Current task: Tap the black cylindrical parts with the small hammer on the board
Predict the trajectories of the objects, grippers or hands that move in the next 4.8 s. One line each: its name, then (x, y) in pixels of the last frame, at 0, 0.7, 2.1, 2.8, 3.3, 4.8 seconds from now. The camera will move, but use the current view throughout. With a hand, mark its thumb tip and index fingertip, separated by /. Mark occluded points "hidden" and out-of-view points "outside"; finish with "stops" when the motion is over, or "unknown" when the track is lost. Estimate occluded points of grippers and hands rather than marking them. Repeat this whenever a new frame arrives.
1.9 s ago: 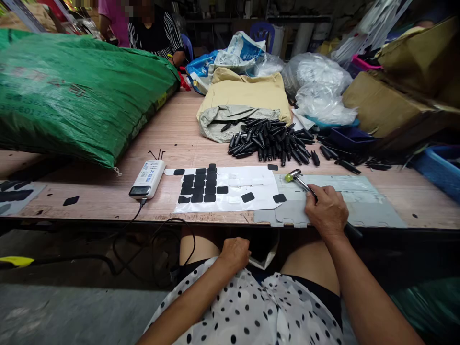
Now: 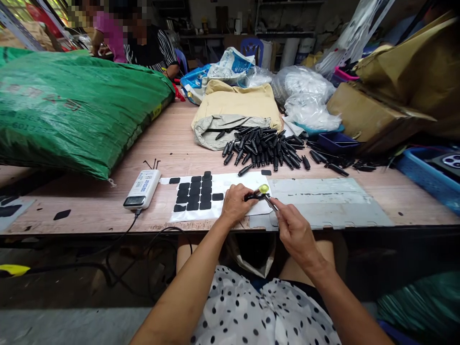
small hammer with yellow tip: (274, 206) (279, 202) (296, 191) stops
black cylindrical part: (244, 171) (244, 171) (244, 171) (245, 171) (257, 196) (256, 197)
left hand: (256, 200)/(256, 195) (256, 200)/(255, 195) (257, 256)/(253, 259) (244, 175)/(242, 173) (256, 201)/(255, 195) (255, 201)/(253, 197)
right hand: (280, 214)/(271, 199) (287, 212)/(279, 196) (301, 195)/(298, 187) (300, 195)/(297, 186) (295, 199)/(290, 187) (300, 197)/(296, 188)

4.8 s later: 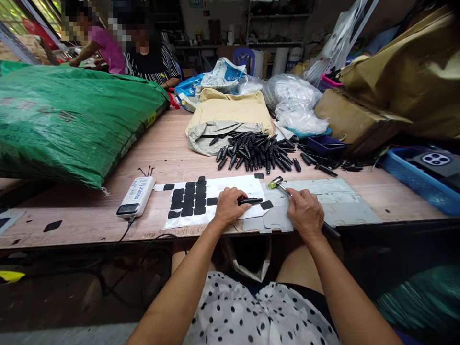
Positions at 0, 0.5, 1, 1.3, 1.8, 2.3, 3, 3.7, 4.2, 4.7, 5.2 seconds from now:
small hammer with yellow tip: (287, 194) (287, 194) (287, 193) (288, 194) (287, 194) (290, 192) (269, 205) (286, 194) stops
black cylindrical part: (249, 200) (257, 259) hidden hidden hidden hidden hidden hidden hidden hidden hidden
black cylindrical part: (222, 163) (222, 163) (222, 163) (222, 162) (245, 196) (249, 199) (247, 198) (248, 200) (249, 202) hidden hidden
left hand: (248, 204)/(247, 200) (257, 262)/(259, 260) (241, 189)/(240, 190) (221, 166)/(218, 166) (242, 198)/(241, 195) (248, 203)/(247, 198) (249, 203)/(248, 197) (249, 205)/(248, 198) (253, 206)/(252, 201) (253, 261)/(254, 255) (234, 160)/(229, 159)
right hand: (292, 198)/(288, 190) (293, 198)/(288, 189) (292, 198)/(288, 189) (293, 198)/(288, 189) (292, 197)/(289, 189) (292, 196)/(288, 187) (274, 211)/(265, 198) (290, 197)/(286, 191) stops

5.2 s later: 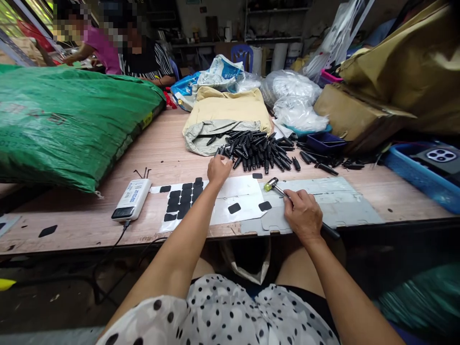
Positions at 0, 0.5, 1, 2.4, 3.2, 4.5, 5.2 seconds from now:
small hammer with yellow tip: (284, 196) (285, 196) (279, 196) (286, 195) (285, 194) (286, 195) (271, 199)
black cylindrical part: (229, 162) (244, 191) (245, 201) (245, 202) (251, 255) hidden hidden
black cylindrical part: (216, 155) (216, 155) (216, 155) (216, 155) (216, 155) (246, 194) (246, 200)
left hand: (232, 161)/(226, 160) (244, 193)/(242, 191) (247, 206)/(245, 200) (246, 207)/(246, 200) (252, 259)/(253, 255) (240, 202)/(241, 198) (246, 205)/(245, 198)
right hand: (288, 199)/(286, 192) (286, 198)/(286, 192) (282, 200)/(277, 190) (289, 197)/(285, 190) (289, 198)/(286, 192) (289, 197)/(287, 192) (276, 203)/(268, 190)

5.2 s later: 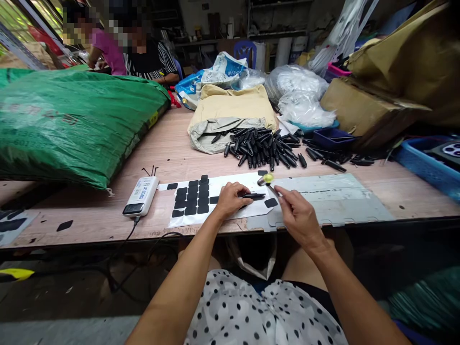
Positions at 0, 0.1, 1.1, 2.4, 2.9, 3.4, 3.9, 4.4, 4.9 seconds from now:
small hammer with yellow tip: (277, 195) (269, 200) (289, 187) (288, 189) (288, 188) (288, 188) (283, 188) (263, 203) (283, 192)
black cylindrical part: (242, 160) (242, 160) (242, 160) (242, 160) (242, 158) (250, 195) (249, 197) (244, 196) (248, 197)
left hand: (252, 201)/(250, 194) (251, 201)/(251, 194) (250, 202)/(250, 195) (273, 283)/(275, 272) (245, 162)/(241, 161) (249, 200)/(246, 195) (251, 204)/(250, 197) stops
right hand: (283, 198)/(274, 186) (274, 203)/(265, 191) (292, 188)/(287, 182) (291, 191)/(288, 185) (291, 191)/(289, 185) (290, 191)/(289, 185) (283, 191)/(278, 183) (269, 208)/(259, 197) (285, 196)/(280, 186)

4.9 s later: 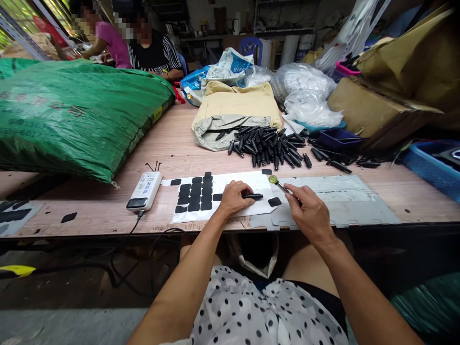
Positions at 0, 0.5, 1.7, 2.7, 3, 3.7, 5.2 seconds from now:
small hammer with yellow tip: (287, 192) (293, 189) (292, 187) (292, 188) (284, 192) (274, 201) (291, 188)
black cylindrical part: (231, 148) (231, 148) (231, 144) (254, 192) (255, 195) (253, 194) hidden
left hand: (252, 201)/(253, 196) (254, 201)/(253, 195) (232, 151)/(230, 152) (252, 197)/(251, 192) (253, 199)/(252, 193) (253, 199)/(252, 194) (266, 260)/(267, 249)
right hand: (289, 195)/(284, 185) (294, 190)/(291, 185) (294, 190)/(292, 186) (294, 190)/(292, 185) (286, 194)/(280, 182) (280, 203)/(270, 192) (292, 190)/(289, 184)

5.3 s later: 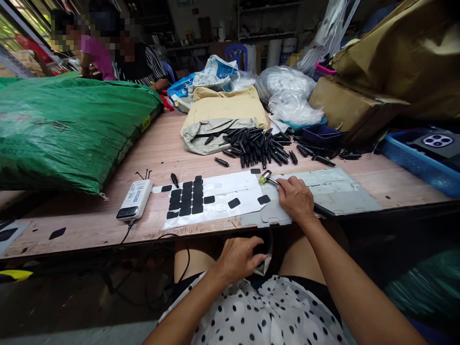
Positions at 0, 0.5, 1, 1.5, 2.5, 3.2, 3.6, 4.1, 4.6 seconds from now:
small hammer with yellow tip: (279, 185) (279, 186) (279, 185) (277, 184) (261, 198) (276, 184) stops
black cylindrical part: (175, 180) (175, 177) (242, 193) (240, 193) (239, 193) (240, 194) (248, 198) hidden hidden
left hand: (266, 256)/(265, 245) (181, 175)/(173, 177) (248, 198)/(247, 191) (244, 198)/(241, 194) (244, 198)/(241, 194) (242, 201)/(241, 193) (250, 202)/(250, 200) (264, 256)/(266, 248) (221, 166)/(223, 164)
right hand: (280, 187)/(278, 181) (280, 186)/(278, 182) (280, 186)/(278, 182) (278, 185)/(274, 177) (266, 201)/(257, 191) (277, 185)/(273, 179) stops

